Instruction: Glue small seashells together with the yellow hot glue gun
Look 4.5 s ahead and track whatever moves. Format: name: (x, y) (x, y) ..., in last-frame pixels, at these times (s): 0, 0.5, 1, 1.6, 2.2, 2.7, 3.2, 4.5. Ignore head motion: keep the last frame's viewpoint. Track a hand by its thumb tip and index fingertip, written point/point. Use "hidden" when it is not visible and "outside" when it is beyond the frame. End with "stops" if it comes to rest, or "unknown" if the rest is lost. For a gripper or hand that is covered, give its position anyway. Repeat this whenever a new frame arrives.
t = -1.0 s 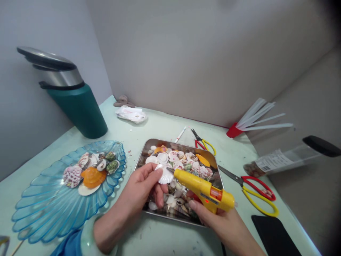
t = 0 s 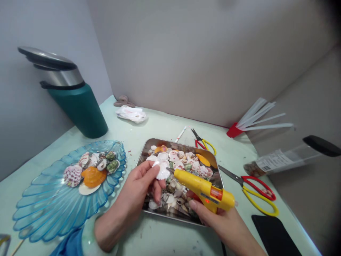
white scallop shell: (162, 171) (168, 178) (165, 175) (164, 173) (168, 177) (167, 174) (168, 177) (162, 172)
left hand: (164, 165)/(162, 175) (169, 172)/(166, 184) (168, 169)/(164, 179) (167, 168)/(163, 177) (170, 171)/(166, 182) (168, 174)/(167, 180) (170, 174)/(168, 183) (163, 166)/(163, 175)

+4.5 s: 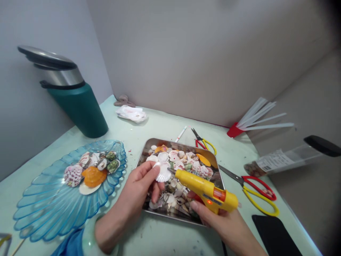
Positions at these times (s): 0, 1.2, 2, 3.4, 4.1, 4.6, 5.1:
yellow hot glue gun: (207, 191) (193, 182) hidden (195, 165) stops
white scallop shell: (163, 172) (150, 159) (149, 160) (167, 177) (169, 182) stops
left hand: (164, 166)/(163, 175) (154, 159)/(152, 164) (150, 160)/(151, 165) (174, 173)/(168, 176) (172, 174)/(166, 183) (175, 177)/(167, 184) (175, 177)/(167, 184)
right hand: (191, 200)/(189, 197) (200, 195)/(196, 178) (169, 171)/(167, 173) (178, 175)/(176, 176) (181, 179)/(178, 177) stops

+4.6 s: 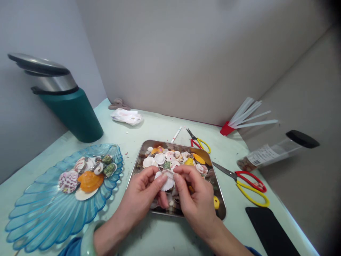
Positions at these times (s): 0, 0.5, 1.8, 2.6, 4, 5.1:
left hand: (171, 175)/(164, 184) (171, 176)/(164, 183) (169, 173)/(165, 180) (171, 175)/(164, 182) (172, 177)/(163, 184) (166, 172)/(164, 172)
right hand: (178, 177)/(174, 175) (178, 177)/(174, 175) (177, 177)/(173, 173) (177, 177)/(177, 189) (176, 179)/(175, 189) (172, 180)/(173, 188)

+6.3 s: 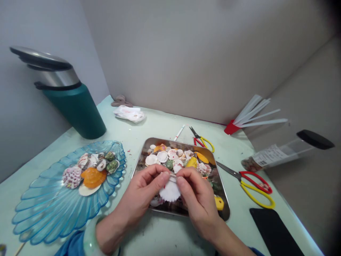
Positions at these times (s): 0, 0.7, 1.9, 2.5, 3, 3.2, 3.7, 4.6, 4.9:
left hand: (169, 172)/(169, 178) (165, 167)/(164, 170) (174, 175)/(175, 177) (176, 178)/(172, 177) (173, 178)/(170, 178) (171, 176)/(171, 178) (170, 177)/(172, 177) (171, 178)/(171, 175) (170, 179)/(171, 179)
right hand: (180, 178)/(177, 185) (174, 180)/(177, 188) (181, 175)/(179, 186) (180, 176)/(178, 181) (180, 179)/(178, 184) (179, 178)/(177, 185) (180, 179)/(176, 181) (179, 180)/(175, 182) (180, 178)/(176, 178)

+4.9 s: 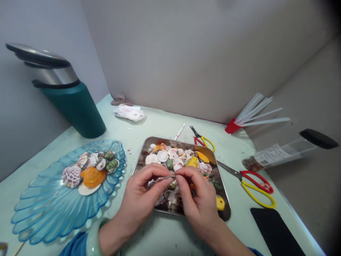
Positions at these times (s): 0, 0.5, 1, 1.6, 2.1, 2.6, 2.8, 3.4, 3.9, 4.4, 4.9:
yellow hot glue gun: (192, 162) (192, 162) (192, 162) (192, 162) (192, 162) (192, 162) (192, 162) (194, 181) (226, 171) (205, 188) (201, 189)
white scallop shell: (168, 183) (169, 184) (168, 183) (167, 185) (167, 184) (166, 183) (165, 181) (163, 179) (162, 176) stops
small metal hair clip: (169, 177) (169, 177) (170, 173) (169, 173) (169, 172) (169, 171) (169, 171) (168, 172) (169, 169) (168, 172) (167, 171)
left hand: (170, 179)/(172, 178) (170, 178)/(171, 178) (175, 179)/(174, 176) (177, 175)/(172, 182) (176, 175)/(171, 184) (177, 173)/(171, 178) (174, 172)/(167, 180) (170, 171)/(166, 177) (169, 171)/(164, 175) (170, 170)/(165, 177) (169, 170)/(167, 178)
right hand: (180, 178)/(176, 177) (179, 179)/(176, 182) (180, 178)/(179, 185) (179, 178)/(181, 192) (178, 177)/(182, 193) (178, 177)/(182, 193) (179, 177)/(179, 193) (199, 192)/(202, 185) (228, 179)/(214, 175) (194, 199)/(192, 190) (192, 202)/(191, 189)

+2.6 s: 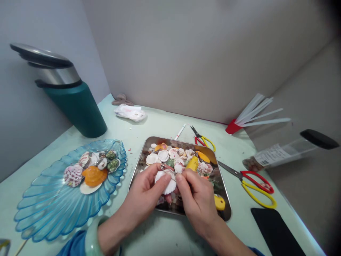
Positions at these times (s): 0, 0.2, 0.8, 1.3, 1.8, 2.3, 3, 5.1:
yellow hot glue gun: (193, 164) (193, 164) (195, 181) (226, 170) (206, 187) (202, 189) stops
white scallop shell: (167, 183) (166, 180) (164, 179) (163, 175) stops
left hand: (178, 173)/(172, 178) (175, 171)/(168, 180) (171, 170)/(167, 176) (170, 170)/(165, 174) (171, 169)/(166, 177) (170, 169)/(167, 177) (171, 170)/(168, 175) (170, 171)/(169, 174)
right hand: (179, 176)/(183, 193) (180, 176)/(180, 192) (199, 192)/(202, 184) (229, 179)/(215, 175) (195, 199)/(193, 189) (193, 201)/(191, 188) stops

